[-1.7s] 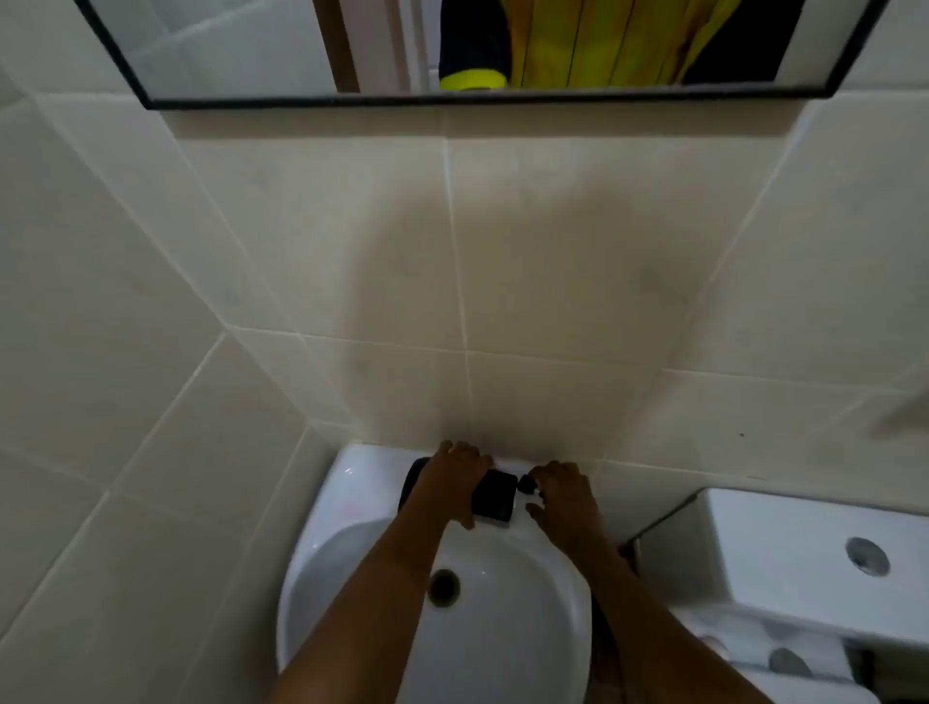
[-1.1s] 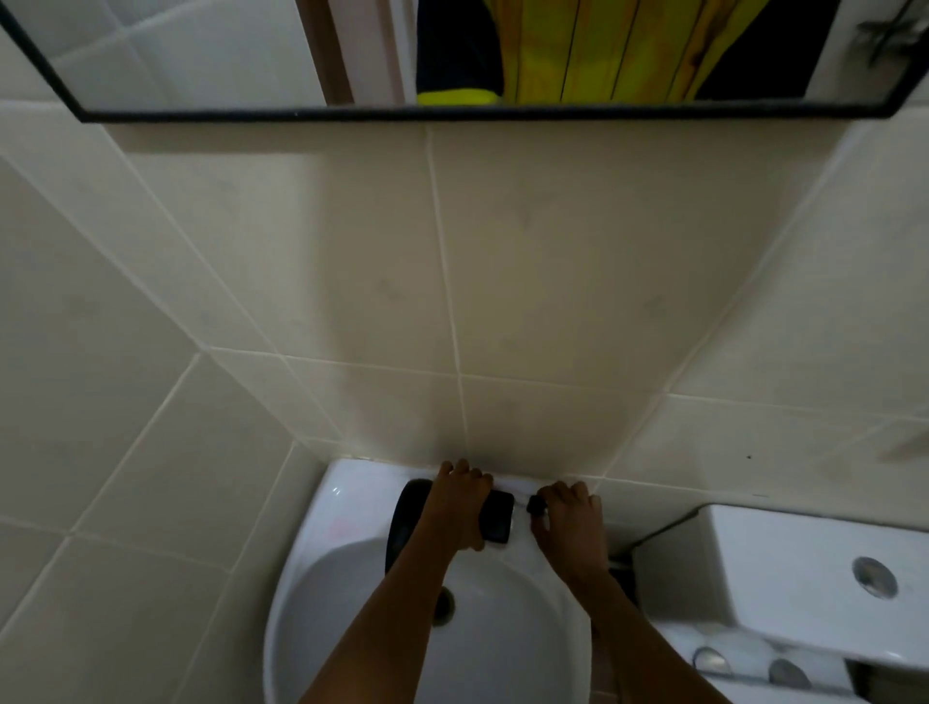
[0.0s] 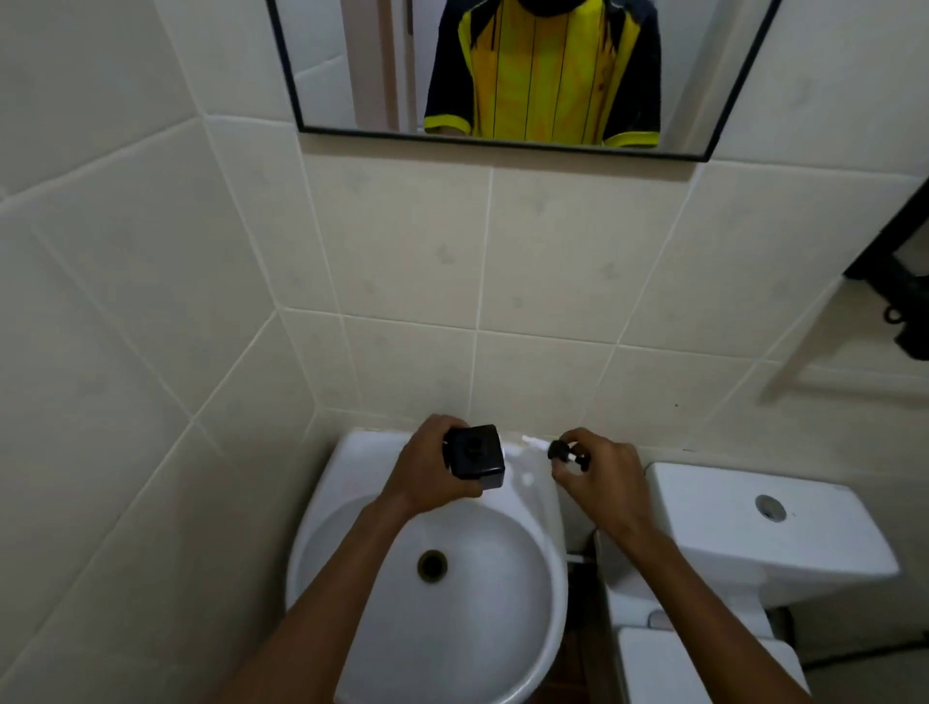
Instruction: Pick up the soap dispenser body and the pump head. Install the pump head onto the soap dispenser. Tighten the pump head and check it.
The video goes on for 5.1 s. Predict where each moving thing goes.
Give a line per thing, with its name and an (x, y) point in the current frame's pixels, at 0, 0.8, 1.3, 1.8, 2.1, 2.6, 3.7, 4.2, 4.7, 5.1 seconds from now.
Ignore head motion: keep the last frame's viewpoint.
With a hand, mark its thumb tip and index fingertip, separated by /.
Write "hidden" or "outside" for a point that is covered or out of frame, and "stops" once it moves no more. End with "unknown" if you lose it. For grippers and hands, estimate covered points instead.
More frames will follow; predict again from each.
black square soap dispenser bottle: (475, 456) (447, 454) (450, 445) (455, 422) (457, 364) (465, 192) (478, 60) (472, 61) (460, 68) (457, 69)
black pump head with white tube: (566, 453) (508, 407) (480, 397) (469, 368) (466, 302) (473, 99) outside outside outside outside
left hand: (481, 488)/(467, 435) (444, 478)/(439, 420) (450, 466)/(443, 402) (454, 438)/(448, 379) (449, 377)/(442, 319) (456, 195)/(448, 129) (452, 49)/outside (447, 47)/(453, 0) (434, 54)/(443, 4) (432, 55)/(440, 3)
right hand: (557, 462)/(559, 449) (503, 428)/(491, 406) (482, 411)/(460, 388) (468, 396)/(447, 372) (466, 333)/(449, 284) (501, 214)/(503, 149) outside outside outside outside

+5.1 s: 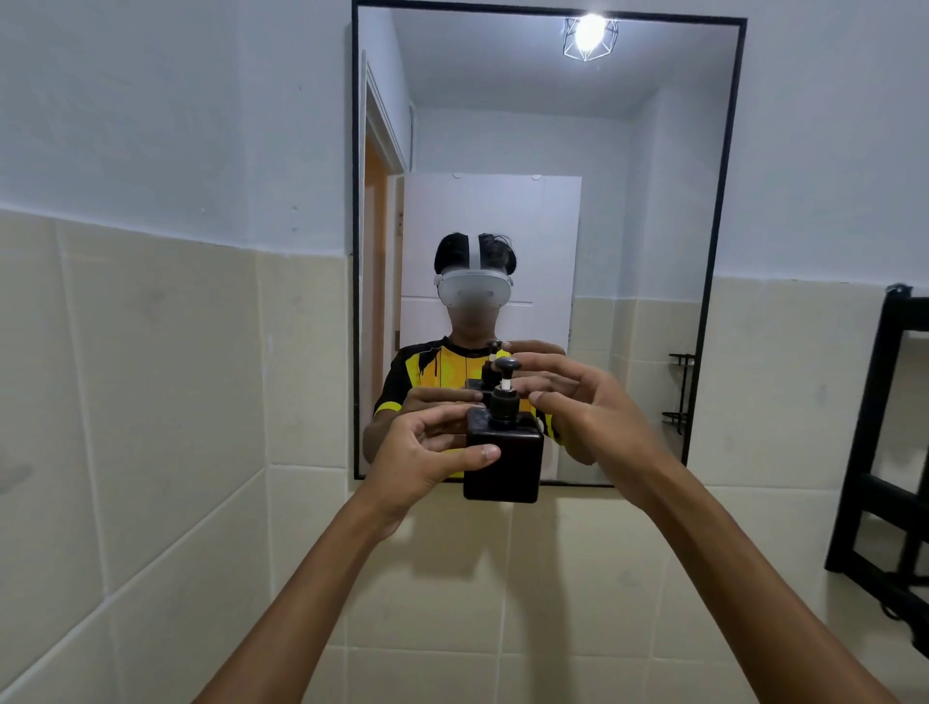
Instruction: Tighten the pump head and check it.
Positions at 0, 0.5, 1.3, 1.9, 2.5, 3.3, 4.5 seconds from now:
left hand: (491, 454)/(483, 409) (483, 454)/(478, 415) (489, 455)/(479, 413) (491, 457)/(483, 414) (487, 457)/(484, 413) (488, 463)/(489, 420) (532, 487)/(495, 428)
right hand: (535, 398)/(514, 365) (532, 403)/(528, 342) (525, 410)/(518, 353) (515, 416)/(505, 354) (508, 417)/(499, 377) (508, 413)/(498, 399) (498, 408)/(509, 395)

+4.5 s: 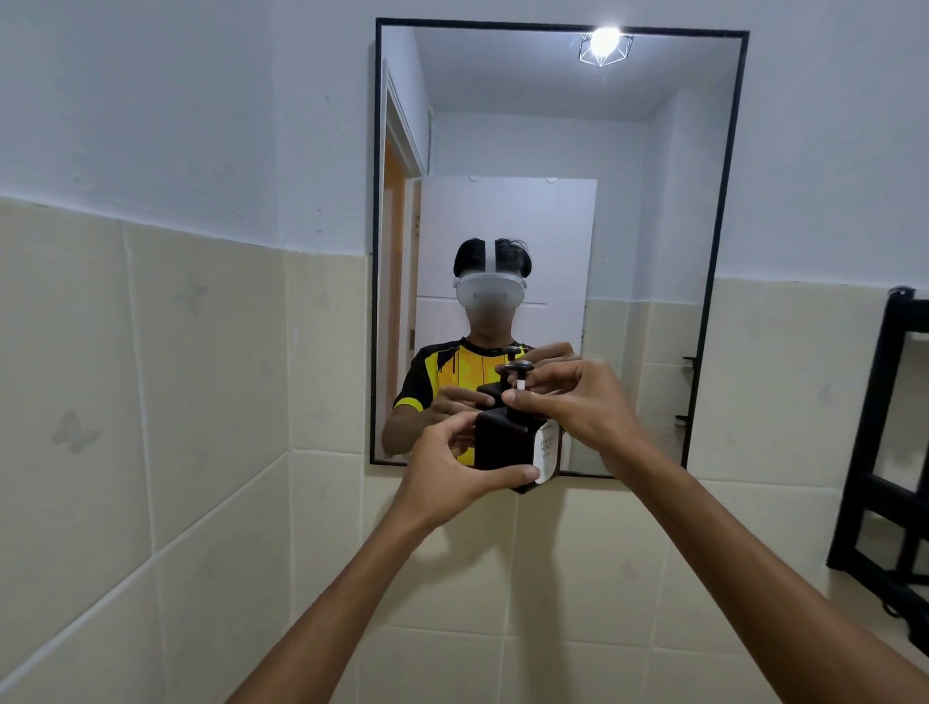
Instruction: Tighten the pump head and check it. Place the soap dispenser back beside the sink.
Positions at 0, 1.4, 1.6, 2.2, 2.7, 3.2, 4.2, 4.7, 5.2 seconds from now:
black square soap dispenser bottle: (515, 450) (526, 446) (524, 449) (531, 452) (531, 454) (530, 454) (575, 584) outside outside
black pump head with white tube: (520, 386) (529, 377) (526, 380) (532, 381) (534, 383) (527, 385) (569, 520) (562, 640) outside
left hand: (534, 471)/(502, 417) (507, 463)/(506, 417) (505, 465)/(503, 417) (514, 465)/(510, 420) (515, 468)/(511, 423) (512, 468)/(502, 424) (558, 616)/(545, 543) outside/(543, 657) outside
right hand: (505, 397)/(515, 386) (535, 355)/(525, 352) (536, 357)/(517, 351) (543, 359)/(528, 355) (544, 360)/(528, 357) (566, 414)/(548, 396) (605, 599)/(584, 533) outside/(577, 650) outside

